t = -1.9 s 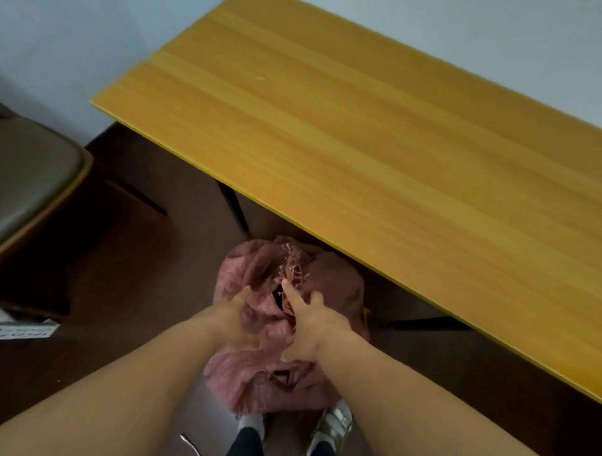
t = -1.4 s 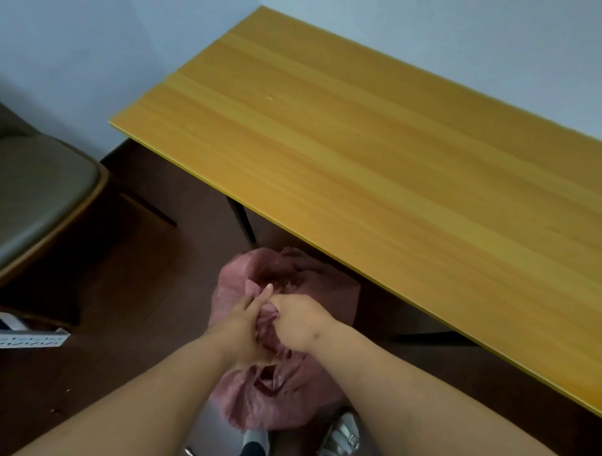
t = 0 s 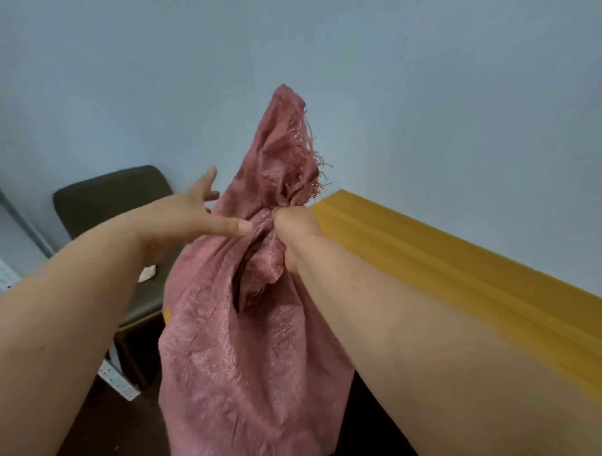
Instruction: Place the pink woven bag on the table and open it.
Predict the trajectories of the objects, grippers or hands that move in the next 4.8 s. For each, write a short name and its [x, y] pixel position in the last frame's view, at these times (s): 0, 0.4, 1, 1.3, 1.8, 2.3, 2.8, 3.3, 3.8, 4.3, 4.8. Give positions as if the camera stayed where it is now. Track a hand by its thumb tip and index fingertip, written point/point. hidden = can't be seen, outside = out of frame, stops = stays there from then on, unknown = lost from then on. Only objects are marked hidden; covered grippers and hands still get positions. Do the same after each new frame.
pink woven bag: [259, 315] [225, 284] [353, 239] [396, 247] [390, 242] [406, 260] [407, 276] [415, 279] [406, 257] [405, 269] [440, 229]
left hand: [258, 232]/[220, 172] [201, 255]/[174, 210] [331, 203]/[324, 121] [362, 225]/[348, 209] [378, 138]/[377, 152] [465, 156]/[458, 168] [376, 249]/[391, 195] [380, 228]/[387, 214] [400, 180]/[403, 186] [347, 272]/[353, 235] [385, 148]/[384, 157]
right hand: [277, 216]/[275, 217] [238, 147]/[240, 151] [520, 104]/[513, 86] [564, 136]/[548, 119] [513, 171]/[557, 180] [421, 215]/[447, 189] [494, 213]/[491, 209] [480, 200]/[489, 192] [444, 231]/[455, 214] [522, 199]/[526, 203] [600, 139]/[597, 141]

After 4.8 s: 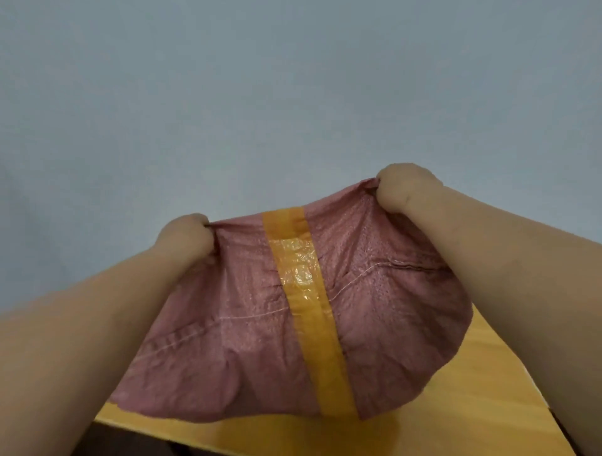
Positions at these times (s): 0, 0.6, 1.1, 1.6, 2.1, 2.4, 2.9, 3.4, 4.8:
pink woven bag: [301, 315] [309, 278] [289, 247] [302, 210] [299, 245] [293, 252] [301, 213] [301, 236] [303, 240]
left hand: [210, 233]/[212, 242] [268, 246]/[255, 204] [263, 157]/[252, 159] [266, 96]/[259, 109] [251, 191]/[248, 190] [229, 174]/[233, 180] [251, 135]/[259, 137] [251, 195]/[233, 142] [254, 189]/[246, 169]
right hand: [387, 195]/[384, 195] [358, 233]/[367, 171] [358, 162]/[360, 166] [386, 101]/[386, 104] [331, 185]/[356, 169] [334, 220]/[343, 189] [361, 124]/[357, 121] [325, 207]/[348, 191] [353, 180]/[353, 180]

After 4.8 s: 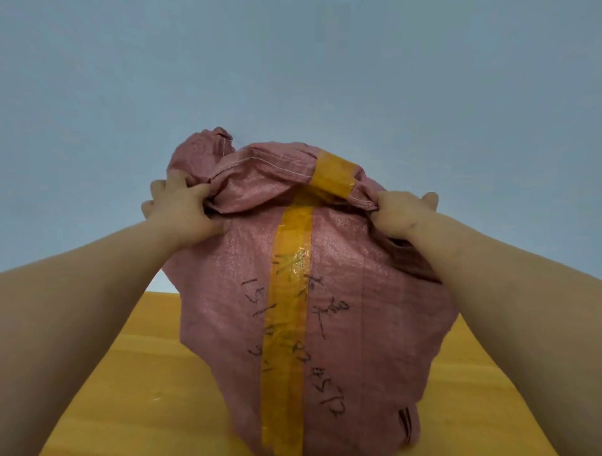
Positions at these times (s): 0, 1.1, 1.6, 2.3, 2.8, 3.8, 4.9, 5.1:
pink woven bag: [306, 296] [308, 278] [302, 271] [305, 267] [304, 273] [311, 283] [303, 298] [310, 273]
left hand: [232, 227]/[219, 196] [215, 169]/[216, 176] [224, 159]/[221, 167] [216, 182]/[214, 174] [232, 185]/[227, 185] [225, 213]/[226, 207] [233, 222]/[230, 217] [232, 205]/[237, 200]
right hand: [370, 208]/[368, 205] [361, 192]/[360, 187] [367, 174]/[362, 169] [380, 167]/[373, 159] [361, 180]/[353, 172] [380, 195]/[380, 193] [372, 240]/[374, 231] [380, 178]/[379, 175]

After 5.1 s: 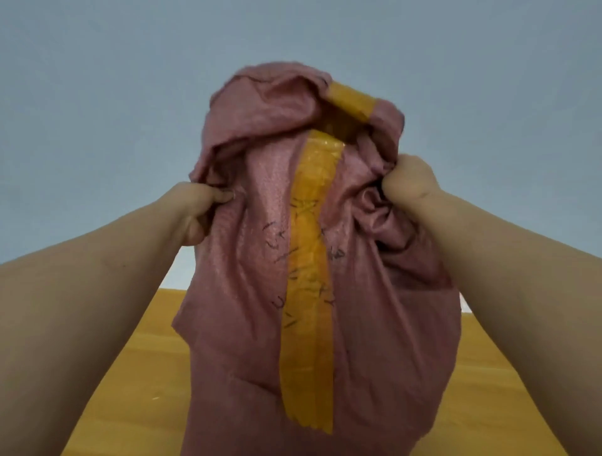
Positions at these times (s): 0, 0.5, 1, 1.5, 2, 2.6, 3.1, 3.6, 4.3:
pink woven bag: [315, 273] [304, 245] [300, 311] [290, 249] [294, 283] [292, 297] [296, 275] [292, 294] [289, 271]
left hand: [233, 201]/[238, 196] [223, 159]/[227, 154] [240, 261]/[226, 229] [205, 189]/[209, 190] [236, 213]/[233, 208] [189, 220]/[194, 225] [214, 214]/[204, 210] [247, 252]/[236, 191] [215, 226]/[188, 177]
right hand: [390, 174]/[388, 171] [373, 156]/[378, 141] [348, 261]/[365, 225] [389, 132]/[389, 123] [339, 203]/[349, 183] [408, 186]/[409, 189] [387, 185]/[391, 198] [346, 229]/[350, 161] [358, 169]/[372, 180]

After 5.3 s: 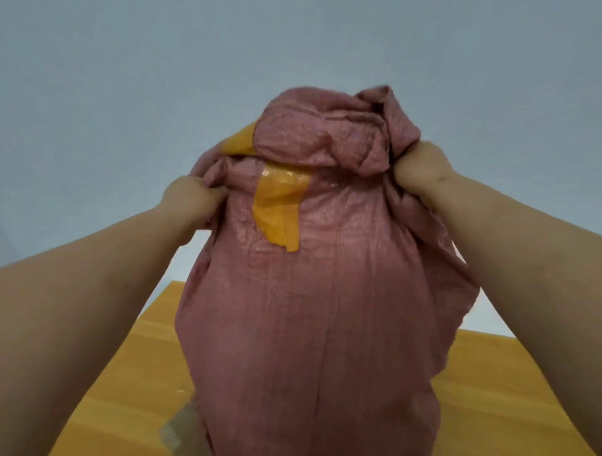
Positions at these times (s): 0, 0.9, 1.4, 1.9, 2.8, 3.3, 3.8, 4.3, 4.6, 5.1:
pink woven bag: [320, 277] [312, 297] [321, 279] [323, 254] [314, 257] [313, 268] [313, 249] [311, 271] [307, 285] [307, 260]
cardboard box with green-patterned tape: [185, 433] [167, 423] [170, 412] [175, 378] [174, 355] [168, 353] [167, 344] [174, 351] [172, 358] [156, 353]
left hand: [223, 189]/[224, 201] [226, 251]/[219, 267] [224, 220]/[229, 216] [223, 162]/[232, 156] [215, 169]/[226, 160] [227, 183]/[219, 181] [231, 155]/[224, 164] [195, 167]/[160, 154] [218, 193]/[218, 195] [214, 181]/[209, 180]
right hand: [398, 160]/[398, 160] [364, 244]/[379, 247] [398, 175]/[398, 171] [410, 160]/[410, 160] [401, 149]/[401, 149] [375, 175]/[372, 167] [379, 146]/[384, 144] [373, 179]/[385, 176] [353, 242]/[376, 219] [393, 150]/[386, 146]

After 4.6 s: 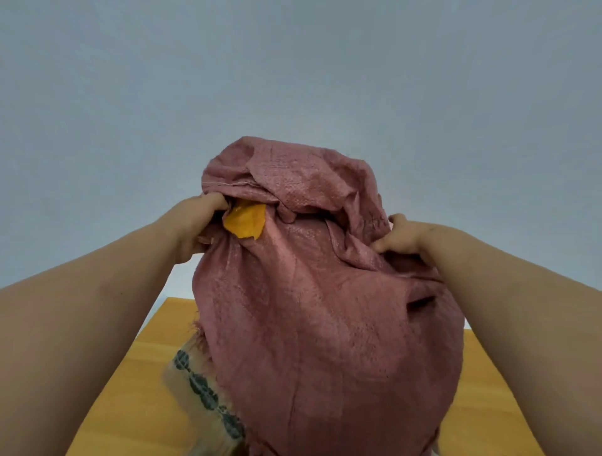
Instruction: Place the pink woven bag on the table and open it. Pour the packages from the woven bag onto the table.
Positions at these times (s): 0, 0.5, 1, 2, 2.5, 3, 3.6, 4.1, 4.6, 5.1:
pink woven bag: [325, 301] [323, 275] [322, 263] [325, 305] [324, 252] [315, 281] [308, 303] [303, 268] [302, 257] [309, 209]
cardboard box with green-patterned tape: [200, 397] [194, 398] [181, 401] stops
gray plastic mailer: hidden hidden hidden hidden hidden [443, 442] [428, 439] [431, 427] outside outside
left hand: [228, 209]/[228, 211] [222, 196]/[218, 195] [232, 181]/[233, 186] [260, 236]/[251, 235] [248, 168]/[242, 170] [240, 202]/[237, 214] [223, 250]/[225, 226] [250, 197]/[231, 184] [233, 181]/[234, 189] [221, 137]/[230, 151]
right hand: [368, 254]/[386, 229] [406, 161]/[396, 157] [428, 133]/[422, 128] [384, 271]/[385, 265] [406, 125]/[401, 125] [356, 193]/[373, 177] [375, 239]/[376, 233] [398, 178]/[393, 173] [394, 164]/[387, 160] [428, 136]/[423, 124]

